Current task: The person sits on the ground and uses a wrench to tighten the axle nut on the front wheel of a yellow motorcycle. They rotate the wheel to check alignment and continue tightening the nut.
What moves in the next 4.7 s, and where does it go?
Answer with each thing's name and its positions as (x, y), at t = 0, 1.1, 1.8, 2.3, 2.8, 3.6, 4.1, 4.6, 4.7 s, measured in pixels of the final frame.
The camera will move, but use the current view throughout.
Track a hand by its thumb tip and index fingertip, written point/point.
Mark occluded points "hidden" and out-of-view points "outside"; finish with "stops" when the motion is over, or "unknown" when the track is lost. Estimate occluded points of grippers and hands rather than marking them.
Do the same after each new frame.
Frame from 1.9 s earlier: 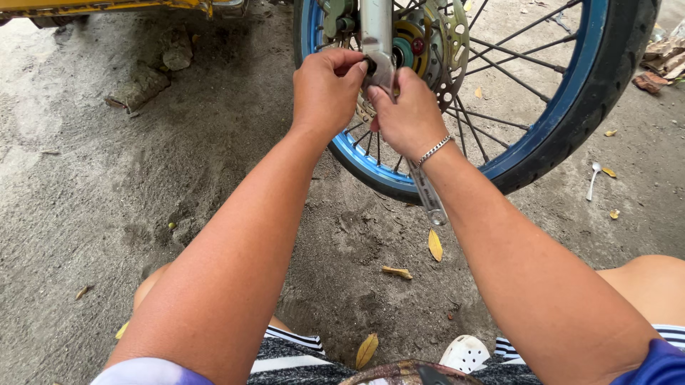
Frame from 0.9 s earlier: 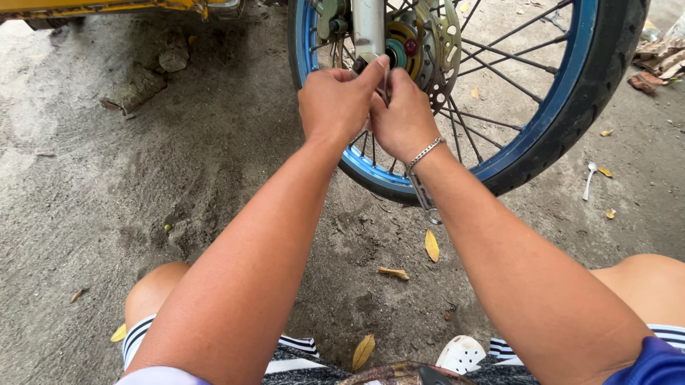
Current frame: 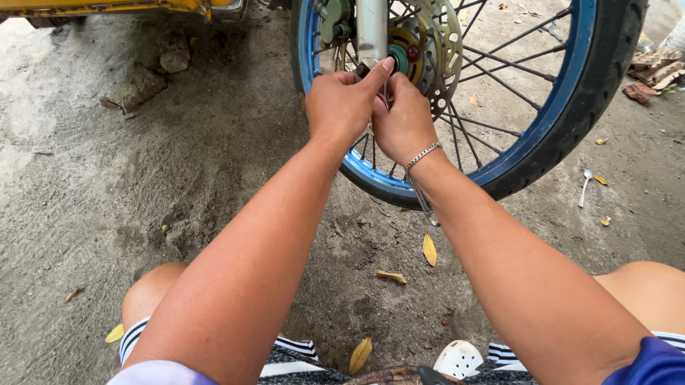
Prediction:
silver adjustable wrench: (405, 150) (402, 141) (411, 145) (467, 58) (298, 24) (353, 132) (416, 140) (364, 37) (358, 25)
left hand: (388, 67)/(367, 102) (351, 82)/(353, 69) (354, 115)/(344, 97) (460, 84)/(474, 5) outside (345, 140)/(367, 170) (423, 189)/(451, 159) unknown
right hand: (367, 90)/(378, 88) (368, 93)/(382, 95) (372, 98)/(370, 98) (429, 30)/(413, 41) (394, 99)/(391, 107) (348, 121)/(341, 129) (383, 102)/(378, 123) (388, 92)/(376, 108) (380, 102)/(372, 114)

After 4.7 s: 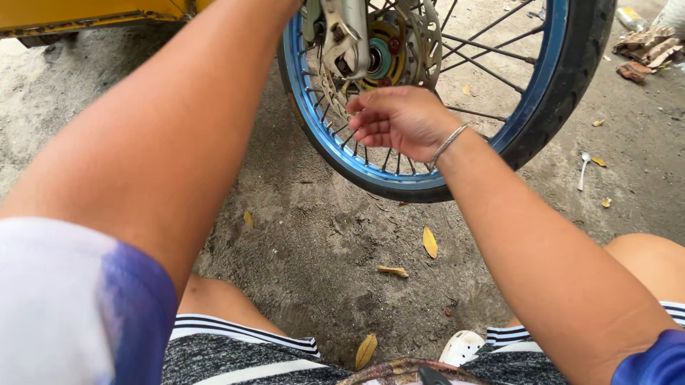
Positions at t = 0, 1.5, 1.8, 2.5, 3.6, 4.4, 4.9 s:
silver adjustable wrench: (336, 19) hidden (309, 27) (348, 125) (340, 22) (351, 132) (392, 117)
left hand: (307, 3)/(301, 2) (449, 57)/(451, 47) outside/(282, 6) (340, 160)/(349, 174) (337, 0)/outside (347, 175)/(364, 214) (413, 189)/(457, 152)
right hand: (362, 97)/(356, 110) (373, 67)/(362, 94) (341, 107)/(338, 116) (338, 102)/(335, 122) (355, 79)/(346, 95) (341, 98)/(335, 114) (350, 68)/(357, 90)

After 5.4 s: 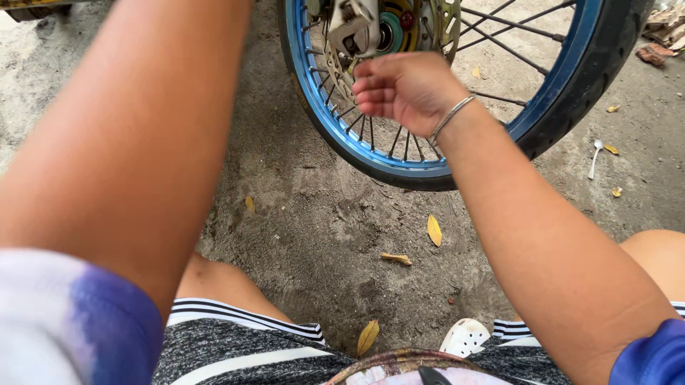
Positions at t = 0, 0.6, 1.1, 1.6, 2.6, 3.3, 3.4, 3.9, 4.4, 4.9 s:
silver adjustable wrench: (351, 13) (319, 118) (404, 115) (370, 107) (326, 97) (385, 138) (393, 136) outside (303, 115) (357, 133)
dark axle nut: (351, 45) (346, 45) (346, 46) (346, 48) (346, 51) hidden hidden hidden (337, 71) (346, 63)
left hand: outside (290, 149)/(308, 171) (398, 177)/(414, 122) unknown
right hand: (370, 63)/(360, 75) (333, 113)/(329, 100) (382, 66)/(367, 90) (387, 31)/(371, 57) (338, 81)/(322, 98) (361, 63)/(357, 91) (365, 66)/(360, 92) (359, 84)/(349, 97) (335, 111)/(323, 97) (347, 100)/(346, 116)

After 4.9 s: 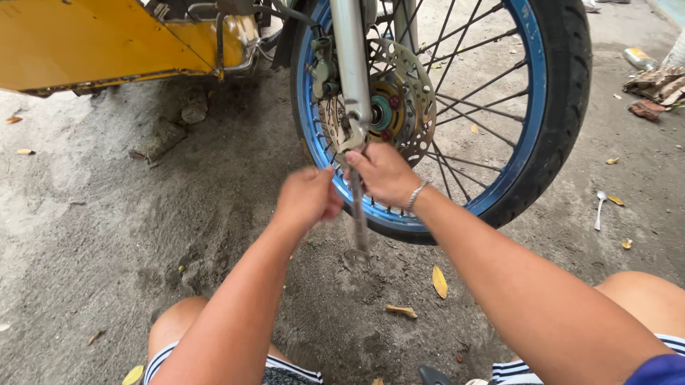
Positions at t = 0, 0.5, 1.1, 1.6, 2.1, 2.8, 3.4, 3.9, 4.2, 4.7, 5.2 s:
silver adjustable wrench: (355, 184) (421, 162) (260, 93) (324, 195) (343, 226) (360, 232) (364, 235) (365, 237) (366, 237) (379, 250) (382, 254)
dark axle nut: (347, 123) (345, 120) (346, 120) (350, 114) (335, 115) (335, 118) (334, 117) (338, 116) (337, 114) stops
left hand: (330, 171)/(334, 186) (414, 181)/(415, 144) (255, 68)/(255, 81) (305, 199)/(315, 209) (341, 112)/(328, 121) (344, 124)/(333, 112) (342, 120)/(332, 113) (346, 122)/(334, 111) (344, 119)/(332, 114) (344, 118)/(333, 115) (341, 112)/(331, 114)
right hand: (347, 156)/(346, 169) (367, 101)/(367, 130) (343, 150)/(333, 164) (332, 176)/(327, 178) (351, 195)/(346, 204) (369, 204)/(361, 208) (373, 207)/(366, 216) (370, 210)/(363, 218) (370, 212)/(362, 219) (382, 221)/(382, 220) (386, 224)/(388, 225)

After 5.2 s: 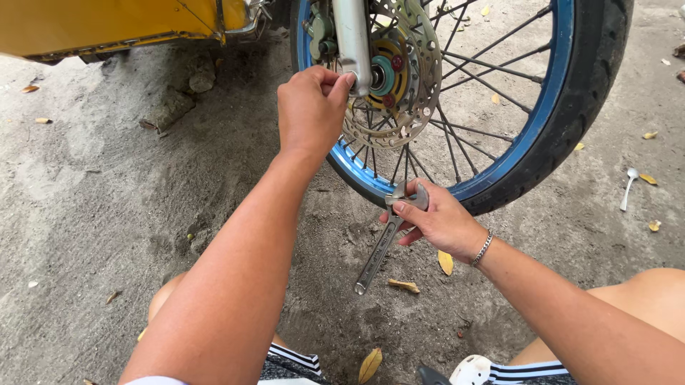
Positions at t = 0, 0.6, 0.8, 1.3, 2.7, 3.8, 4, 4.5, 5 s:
silver adjustable wrench: (390, 232) (375, 220) (364, 215) (411, 211) (437, 199) (465, 141) (464, 130) stops
right hand: (395, 201)/(397, 202) (392, 175)/(387, 181) (379, 175)/(370, 188) (398, 171)/(391, 184) (413, 169)/(412, 170) (436, 107)/(433, 110) (439, 101)/(443, 107) (434, 97)/(441, 108) (436, 96)/(440, 108)

